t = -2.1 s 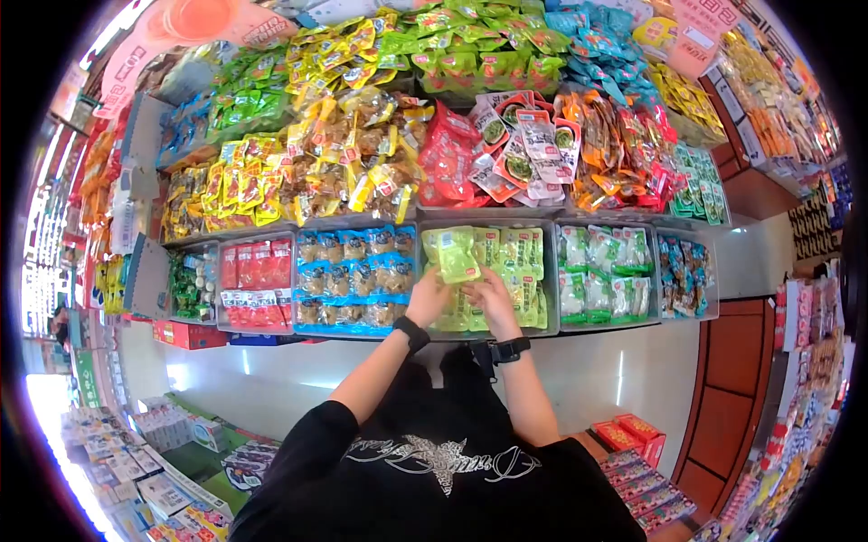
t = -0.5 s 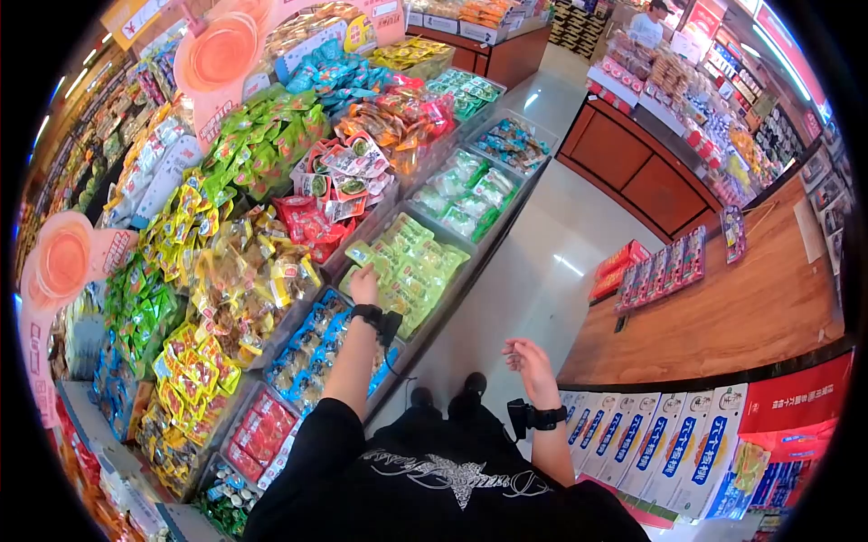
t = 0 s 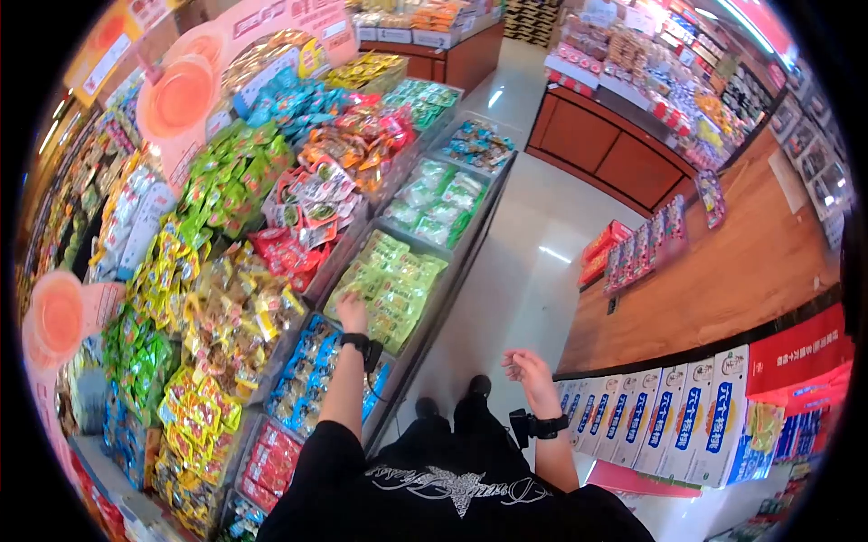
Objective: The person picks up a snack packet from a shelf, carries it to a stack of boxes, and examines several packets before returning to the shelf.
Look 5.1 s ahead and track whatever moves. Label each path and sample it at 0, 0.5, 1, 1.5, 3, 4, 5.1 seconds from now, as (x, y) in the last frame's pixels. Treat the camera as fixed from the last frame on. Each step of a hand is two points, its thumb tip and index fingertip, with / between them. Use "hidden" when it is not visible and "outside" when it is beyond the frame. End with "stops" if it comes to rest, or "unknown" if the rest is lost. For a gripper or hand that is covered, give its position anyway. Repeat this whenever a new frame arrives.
yellow-green snack packet: hidden hidden hidden (762, 442) (762, 442) (748, 453) (732, 468)
left hand: (361, 301)/(358, 292) (418, 308)/(412, 296) (630, 367)/(632, 367) (721, 453)/(716, 449) (736, 461)/(754, 443) (745, 452)/(750, 444) (735, 472)/(740, 459)
right hand: (517, 356)/(507, 353) (550, 374)/(540, 368) (693, 465)/(690, 429) (717, 538)/(721, 498) (736, 477)/(754, 461) (731, 474)/(742, 465) (729, 475)/(741, 466)

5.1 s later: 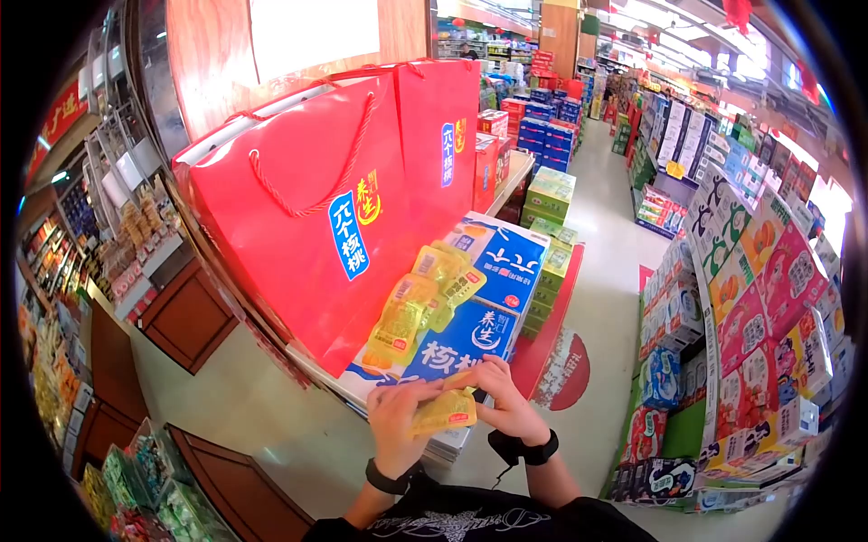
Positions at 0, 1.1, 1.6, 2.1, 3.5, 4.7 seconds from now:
yellow-green snack packet: (443, 411) (214, 476) (159, 455) (136, 365) (152, 281) (162, 264)
left hand: (450, 411)/(434, 394) (255, 503)/(206, 454) (188, 482)/(149, 438) (152, 378)/(135, 357) (154, 291)/(155, 272) (160, 276)/(170, 248)
right hand: (461, 406)/(453, 386) (250, 501)/(244, 492) (178, 471)/(177, 467) (146, 371)/(147, 368) (152, 288)/(157, 288) (159, 277)/(167, 272)

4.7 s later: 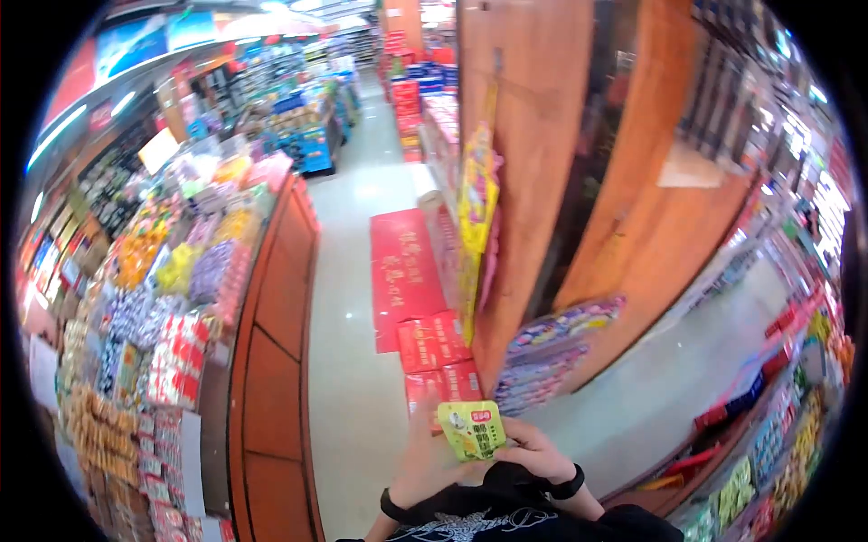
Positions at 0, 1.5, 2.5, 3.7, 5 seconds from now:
yellow-green snack packet: (472, 430) (758, 445) (759, 445) (745, 468) hidden
left hand: (479, 454)/(433, 393) (757, 431)/(757, 424) (758, 435)/(756, 437) (741, 462)/(744, 462) (755, 275)/(752, 273)
right hand: (493, 452)/(480, 431) (749, 449)/(749, 444) (747, 479)/(741, 482) (752, 481)/(749, 480) (766, 288)/(763, 287)

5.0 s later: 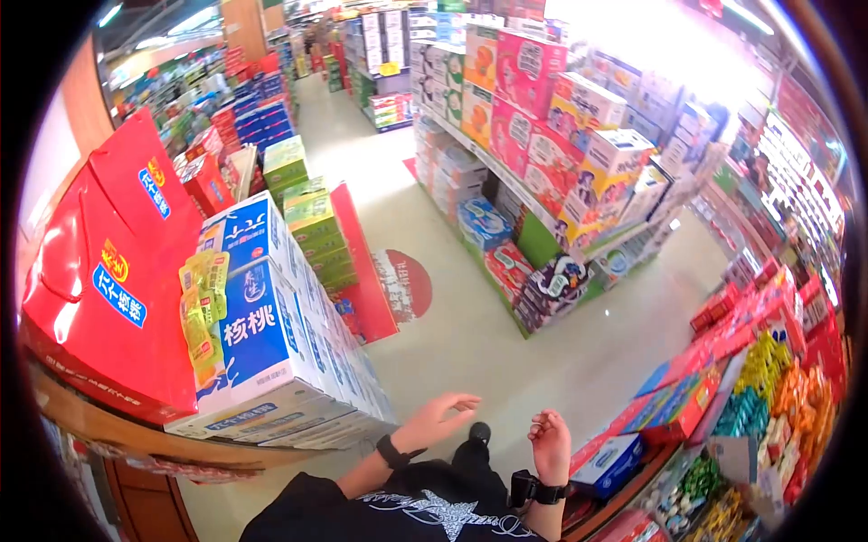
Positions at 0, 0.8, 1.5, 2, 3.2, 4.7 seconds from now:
yellow-green snack packet: (199, 325) (199, 325) (199, 325) (199, 325) (218, 355) (216, 358)
left hand: (470, 416)/(477, 400) (409, 375)/(405, 358) (236, 401)/(216, 383) (234, 383)/(215, 365) (253, 410)/(226, 389) (260, 414)/(224, 387)
right hand: (553, 417)/(546, 412) (530, 313)/(523, 315) (315, 359)/(294, 332) (254, 396)/(227, 359) (264, 399)/(227, 359) (271, 399)/(234, 367)

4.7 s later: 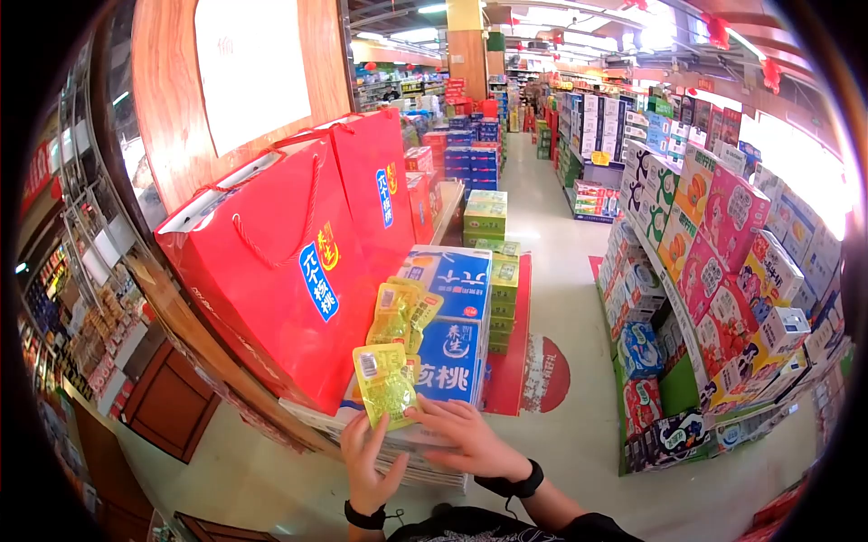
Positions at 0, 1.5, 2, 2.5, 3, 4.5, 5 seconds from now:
yellow-green snack packet: (385, 383) (465, 414) (460, 407) (458, 408) (461, 407) (468, 410) (468, 409)
left hand: (406, 456)/(385, 418) (454, 463)/(459, 440) (448, 454)/(456, 440) (451, 451)/(454, 435) (452, 452)/(450, 437) stops
right hand: (430, 452)/(414, 412) (493, 453)/(489, 434) (486, 447)/(491, 438) (487, 443)/(488, 432) (488, 446)/(487, 437) (491, 467)/(485, 444) (489, 473)/(478, 445)

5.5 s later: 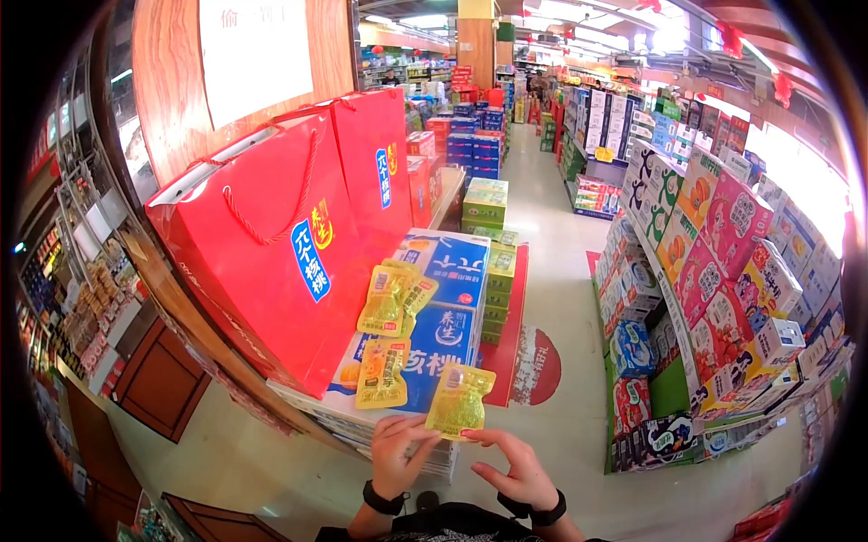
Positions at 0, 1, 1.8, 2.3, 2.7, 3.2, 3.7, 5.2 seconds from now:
yellow-green snack packet: (460, 401) (456, 393) (456, 390) (439, 393) (439, 403) (426, 484) outside hidden
left hand: (438, 439)/(432, 432) (439, 438)/(427, 433) (434, 433)/(427, 430) (435, 445)/(432, 429) (440, 450)/(440, 437) (464, 518)/(444, 506) outside unknown
right hand: (474, 466)/(468, 438) (472, 441)/(481, 436) (465, 439)/(476, 434) (463, 417)/(473, 417) (475, 423)/(469, 419) (481, 490)/(473, 495) outside unknown

